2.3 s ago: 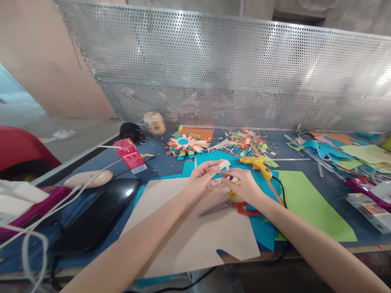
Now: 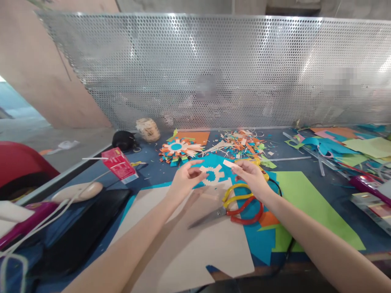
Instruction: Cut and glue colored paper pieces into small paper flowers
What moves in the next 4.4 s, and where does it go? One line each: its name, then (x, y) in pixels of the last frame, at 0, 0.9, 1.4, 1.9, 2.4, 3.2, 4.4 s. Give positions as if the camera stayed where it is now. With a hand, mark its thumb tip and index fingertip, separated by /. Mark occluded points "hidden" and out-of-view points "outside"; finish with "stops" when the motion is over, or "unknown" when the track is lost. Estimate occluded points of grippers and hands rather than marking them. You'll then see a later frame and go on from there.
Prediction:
cream paper ring with petals: (212, 175) (201, 183) (196, 188) (196, 182) (203, 172) (204, 171) (202, 188)
cream paper strip: (230, 164) (228, 190) (223, 196) (223, 190) (226, 180) (226, 182) (225, 195)
left hand: (210, 173)/(203, 163) (209, 174)/(205, 170) (210, 176)/(207, 173) (197, 164)/(198, 170) (150, 145)/(152, 148) (215, 187)/(215, 173) (205, 178)/(202, 178)
right hand: (232, 166)/(234, 170) (229, 191)/(230, 191) (224, 198)/(227, 198) (225, 192)/(228, 193) (228, 182)/(231, 183) (228, 183)/(230, 185) (228, 196)/(230, 196)

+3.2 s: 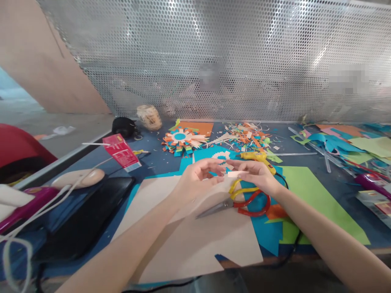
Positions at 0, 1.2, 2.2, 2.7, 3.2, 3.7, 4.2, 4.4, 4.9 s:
cream paper ring with petals: (222, 161) (215, 177) (215, 163) (217, 164) (220, 167) (224, 171) (223, 177) stops
cream paper strip: (236, 174) (234, 188) (240, 161) (237, 170) (239, 170) (243, 170) (245, 177) (246, 194) (245, 191)
left hand: (225, 179)/(224, 165) (213, 169)/(209, 169) (214, 166)/(206, 172) (218, 168)/(208, 175) (218, 171)/(211, 178) (222, 176)/(216, 178) (218, 176)/(219, 175) (212, 176)/(219, 182) (218, 181)/(217, 180)
right hand: (238, 176)/(239, 178) (238, 189)/(240, 188) (240, 163)/(237, 164) (235, 173)/(228, 171) (237, 173)/(234, 171) (233, 173)/(238, 173) (238, 177)/(235, 178) (240, 188)/(233, 188) (238, 186)/(233, 185)

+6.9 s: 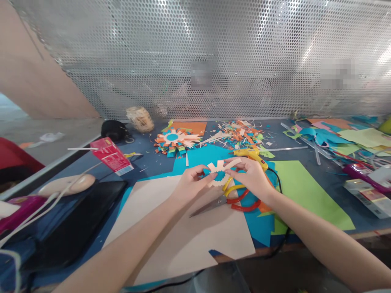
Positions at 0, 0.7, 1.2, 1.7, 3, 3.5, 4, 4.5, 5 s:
yellow hot glue gun: (251, 155) (250, 154) (236, 145) (234, 145) (243, 151) (238, 154) stops
cream paper ring with petals: (219, 174) (211, 167) (201, 157) (200, 156) (201, 155) (209, 163) (213, 168) (214, 171) (214, 172)
cream paper strip: (232, 164) (226, 173) (217, 159) (215, 158) (217, 152) (221, 159) (226, 169) (225, 172) (222, 172)
left hand: (217, 173)/(213, 177) (198, 167)/(209, 169) (191, 161)/(200, 159) (191, 159)/(198, 158) (192, 159)/(195, 158) (207, 168)/(204, 169) (200, 172)/(209, 170) (200, 174)/(211, 173) (204, 175)/(213, 173)
right hand: (226, 171)/(225, 170) (245, 160)/(258, 157) (240, 160)/(246, 152) (241, 160)/(242, 156) (241, 159)/(248, 155) (231, 167)/(226, 152) (231, 172)/(223, 160) (229, 176)/(221, 162) (232, 178)/(222, 166)

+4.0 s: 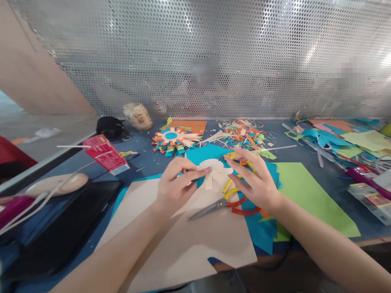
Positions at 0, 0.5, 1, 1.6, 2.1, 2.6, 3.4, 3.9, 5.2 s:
cream paper ring with petals: (214, 170) (214, 173) (214, 174) (218, 175) (220, 178) (219, 178) (218, 175) (214, 170) (219, 177)
left hand: (200, 174)/(209, 172) (200, 176)/(212, 175) (204, 177)/(213, 174) (213, 176)/(212, 179) (222, 181)/(217, 177) (220, 179)/(216, 179) (218, 176)/(214, 177) (199, 175)/(212, 174) (218, 179)/(215, 177)
right hand: (233, 174)/(225, 162) (231, 179)/(224, 164) (234, 181)/(224, 169) (229, 175)/(226, 160) (229, 170)/(228, 156) (231, 168)/(229, 160) (232, 167)/(228, 165) (225, 175)/(225, 177) (229, 175)/(223, 164)

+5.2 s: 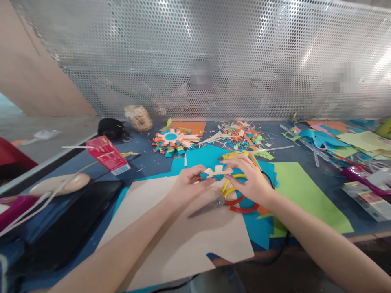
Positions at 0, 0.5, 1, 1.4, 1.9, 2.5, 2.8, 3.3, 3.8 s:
cream paper ring with petals: (218, 176) (217, 177) (210, 166) (209, 165) (212, 168) (214, 168) (211, 165) (215, 165) (219, 169)
cream paper strip: (227, 171) (227, 170) (218, 157) (217, 155) (220, 159) (221, 158) (218, 155) (217, 153) (224, 158)
left hand: (216, 178)/(214, 176) (219, 179)/(215, 175) (209, 169)/(203, 170) (208, 168)/(203, 169) (209, 169)/(204, 171) (211, 169)/(207, 170) (209, 167)/(205, 170) (211, 168)/(209, 170) (217, 176)/(213, 172)
right hand: (227, 174)/(221, 164) (227, 174)/(224, 161) (235, 164)/(230, 157) (233, 166)/(229, 158) (234, 166)/(229, 158) (225, 176)/(223, 164) (230, 168)/(230, 159) (228, 170)/(229, 162) (226, 172)/(228, 165)

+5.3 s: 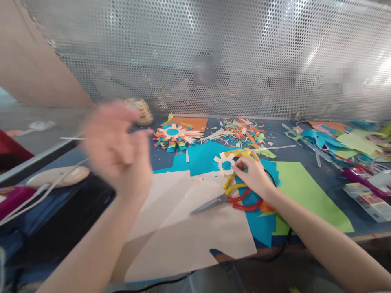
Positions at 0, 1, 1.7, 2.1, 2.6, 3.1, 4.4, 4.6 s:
left hand: (146, 127)/(154, 120) (198, 151)/(193, 143) (217, 169)/(222, 156) (216, 168)/(222, 158) (215, 164)/(220, 158) (216, 165)/(222, 159) (215, 164)/(219, 157) (214, 164)/(218, 157)
right hand: (234, 167)/(236, 170) (233, 165)/(232, 162) (230, 173)/(224, 164) (231, 174)/(224, 170) (230, 173)/(225, 167) (234, 170)/(228, 169) (231, 171)/(224, 168) (229, 176)/(223, 172)

